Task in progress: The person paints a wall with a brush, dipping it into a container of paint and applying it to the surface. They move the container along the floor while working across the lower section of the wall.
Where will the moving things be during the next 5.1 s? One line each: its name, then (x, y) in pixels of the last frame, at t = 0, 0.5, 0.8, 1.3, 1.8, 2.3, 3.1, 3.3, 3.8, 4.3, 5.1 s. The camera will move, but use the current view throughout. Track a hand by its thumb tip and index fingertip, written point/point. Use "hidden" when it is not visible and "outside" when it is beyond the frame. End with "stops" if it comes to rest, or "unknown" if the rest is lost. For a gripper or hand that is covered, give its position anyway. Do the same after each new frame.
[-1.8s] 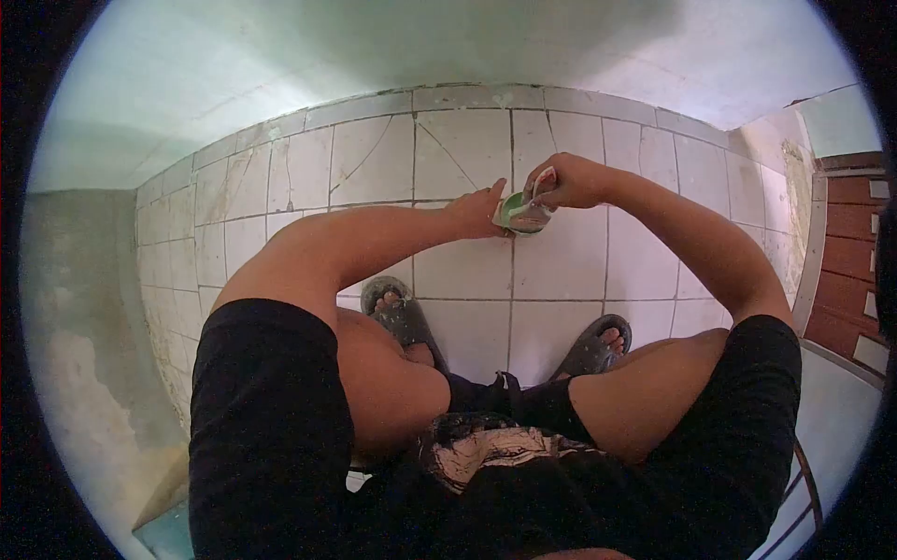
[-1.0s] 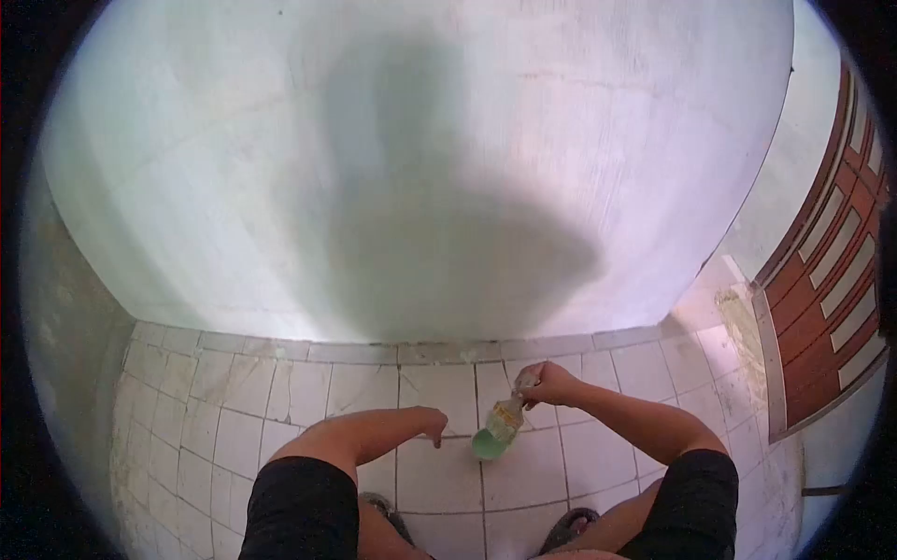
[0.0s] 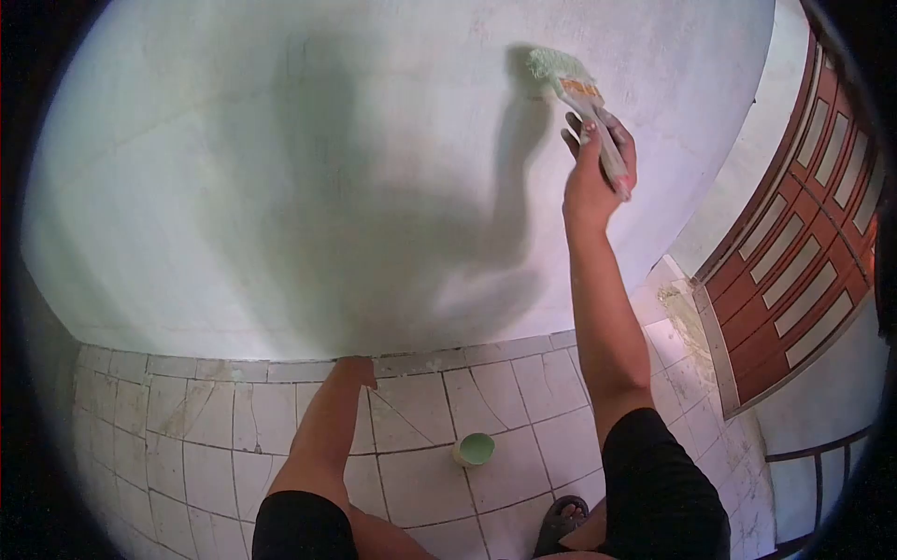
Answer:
wide paintbrush: (582, 98) (545, 193) (552, 88) (522, 215) (549, 130) (500, 296) (478, 326) (481, 325) (499, 276) (516, 360) (529, 332)
left hand: (366, 397)/(358, 382) (351, 396)/(345, 382) (351, 399)/(344, 384) (355, 400)/(348, 386) (357, 395)/(351, 380) (393, 373)/(380, 369) (402, 325)/(391, 331) (384, 339)/(371, 347) (389, 374)/(378, 378) (467, 436)/(466, 430) (446, 440)/(442, 432)
right hand: (592, 127)/(600, 119) (553, 206)/(556, 210) (573, 68)/(574, 75) (531, 230)/(534, 237) (574, 115)/(573, 124) (502, 305)/(502, 306) (480, 332)/(481, 332) (487, 326)/(488, 326) (504, 291)/(508, 287) (524, 365)/(525, 361) (542, 343)/(540, 334)

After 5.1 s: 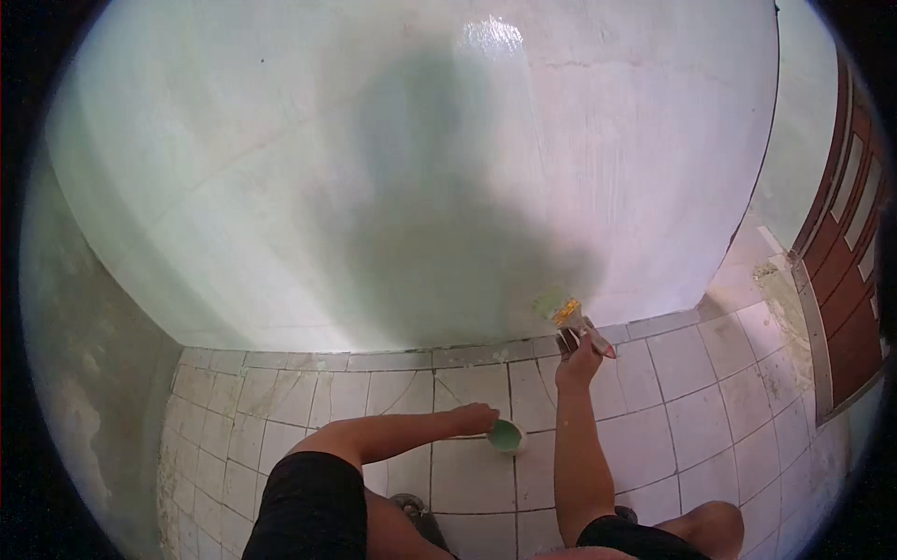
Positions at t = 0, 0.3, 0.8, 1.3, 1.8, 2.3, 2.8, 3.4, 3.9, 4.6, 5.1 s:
wide paintbrush: (572, 318) (575, 281) (491, 70) (491, 82) (520, 242) (494, 182) (531, 317) (523, 220) (548, 273) (542, 284) (541, 347)
small container of green paint: (506, 437) (446, 421) (392, 405) stops
left hand: (490, 430)/(489, 421) (433, 414)/(431, 408) (375, 400)/(373, 394) (374, 373)/(370, 373) (419, 362)/(414, 364) (434, 387)/(429, 382) (422, 398)/(417, 393) (431, 389)/(426, 383) (430, 400)/(427, 395) (431, 366)/(425, 366) (419, 369)/(417, 366)
right hand: (585, 330)/(586, 320) (592, 291)/(593, 281) (528, 106)/(496, 78) (513, 85)/(496, 82) (533, 268)/(517, 256) (515, 191)/(493, 173) (541, 330)/(526, 325) (538, 245)/(524, 235) (545, 290)/(559, 283) (547, 291)/(552, 293) (541, 347)/(543, 347)

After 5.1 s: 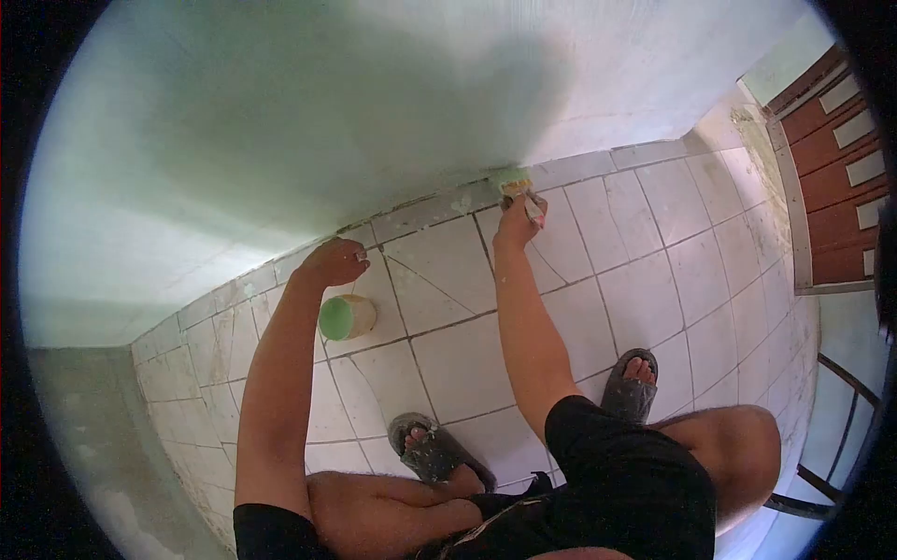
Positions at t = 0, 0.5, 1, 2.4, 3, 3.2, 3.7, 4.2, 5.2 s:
wide paintbrush: (519, 190) (551, 116) (511, 199) (495, 173) (509, 193) (506, 130) (494, 164) outside (549, 21)
left hand: (365, 262)/(360, 256) (367, 266)/(361, 259) (358, 278)/(355, 268) (366, 284)/(362, 277) (364, 260)/(357, 259) (361, 257)/(356, 252) (340, 253)/(330, 253) (340, 243)/(329, 243) (345, 245)/(331, 243)
right hand: (519, 190)/(522, 189) (552, 138)/(560, 134) (514, 207)/(517, 205) (497, 172)/(505, 169) (511, 191)/(517, 190) (509, 123)/(517, 122) (496, 177)/(503, 173) outside (567, 45)/(574, 51)

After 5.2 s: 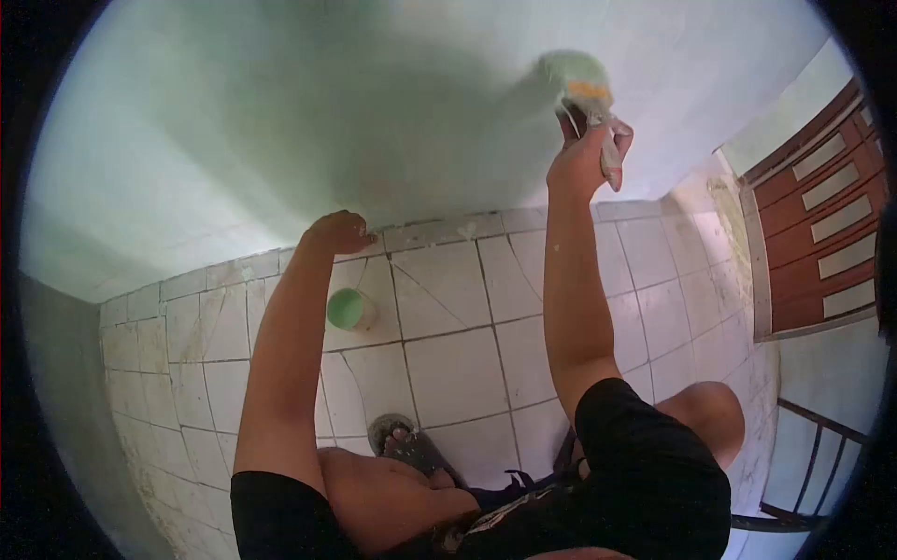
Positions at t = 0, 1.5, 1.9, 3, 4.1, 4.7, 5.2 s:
wide paintbrush: (589, 98) (567, 152) (509, 224) (596, 121) hidden (520, 200) outside
left hand: (373, 239)/(357, 236) (399, 254)/(384, 257) (391, 251)/(375, 248) (392, 239)/(377, 231) (402, 241)/(390, 229) (403, 252)/(384, 243) (410, 255)/(395, 244)
right hand: (597, 116)/(599, 120) (569, 154)/(575, 157) (517, 217)/(520, 222) (608, 144)/(622, 131) unknown

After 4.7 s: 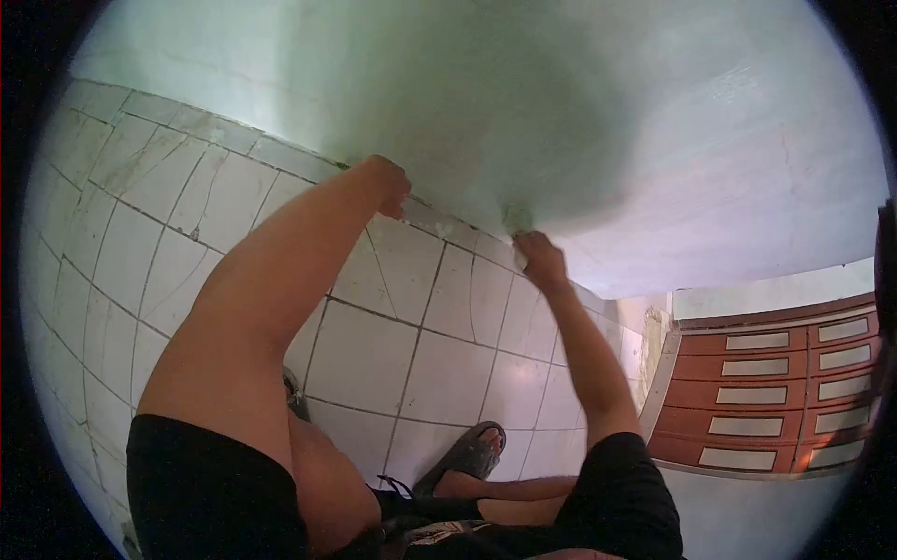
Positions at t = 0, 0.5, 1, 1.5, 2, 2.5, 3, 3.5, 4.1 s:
wide paintbrush: (519, 234) (740, 139) (515, 236) (771, 159) (499, 249) (567, 211) (507, 256) (568, 235) (562, 218)
left hand: (401, 213)/(385, 193) (400, 220)/(389, 200) (406, 227)/(381, 214) (396, 220)/(375, 209) (389, 237)/(367, 224) (390, 232)/(371, 221) (385, 223)/(364, 212) (380, 224)/(360, 214) (386, 209)/(364, 199)
right hand: (524, 253)/(515, 237) (731, 157)/(742, 145) (515, 249)/(522, 238) (772, 159)/(779, 168) (498, 252)/(503, 256) (563, 223)/(569, 227) (511, 253)/(510, 259) (565, 247)/(566, 251) (571, 220)/(569, 225)

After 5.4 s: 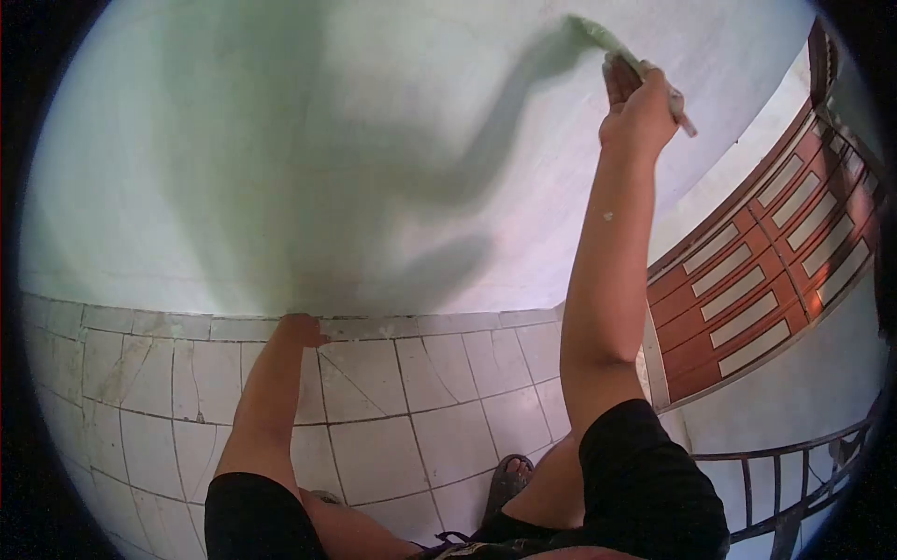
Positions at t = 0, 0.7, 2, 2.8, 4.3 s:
wide paintbrush: (626, 59) (577, 138) (435, 344) (415, 353) (388, 343)
small container of green paint: (292, 387) (292, 387) (292, 387) (291, 387) (350, 407)
left hand: (331, 340)/(314, 337) (337, 346)/(316, 334) (273, 377)/(267, 378) (277, 394)/(269, 389) (335, 401)/(332, 395)
right hand: (643, 70)/(648, 72) (597, 136)/(593, 137) (437, 336)/(436, 338) (423, 349)/(421, 350) (408, 344)/(404, 336)

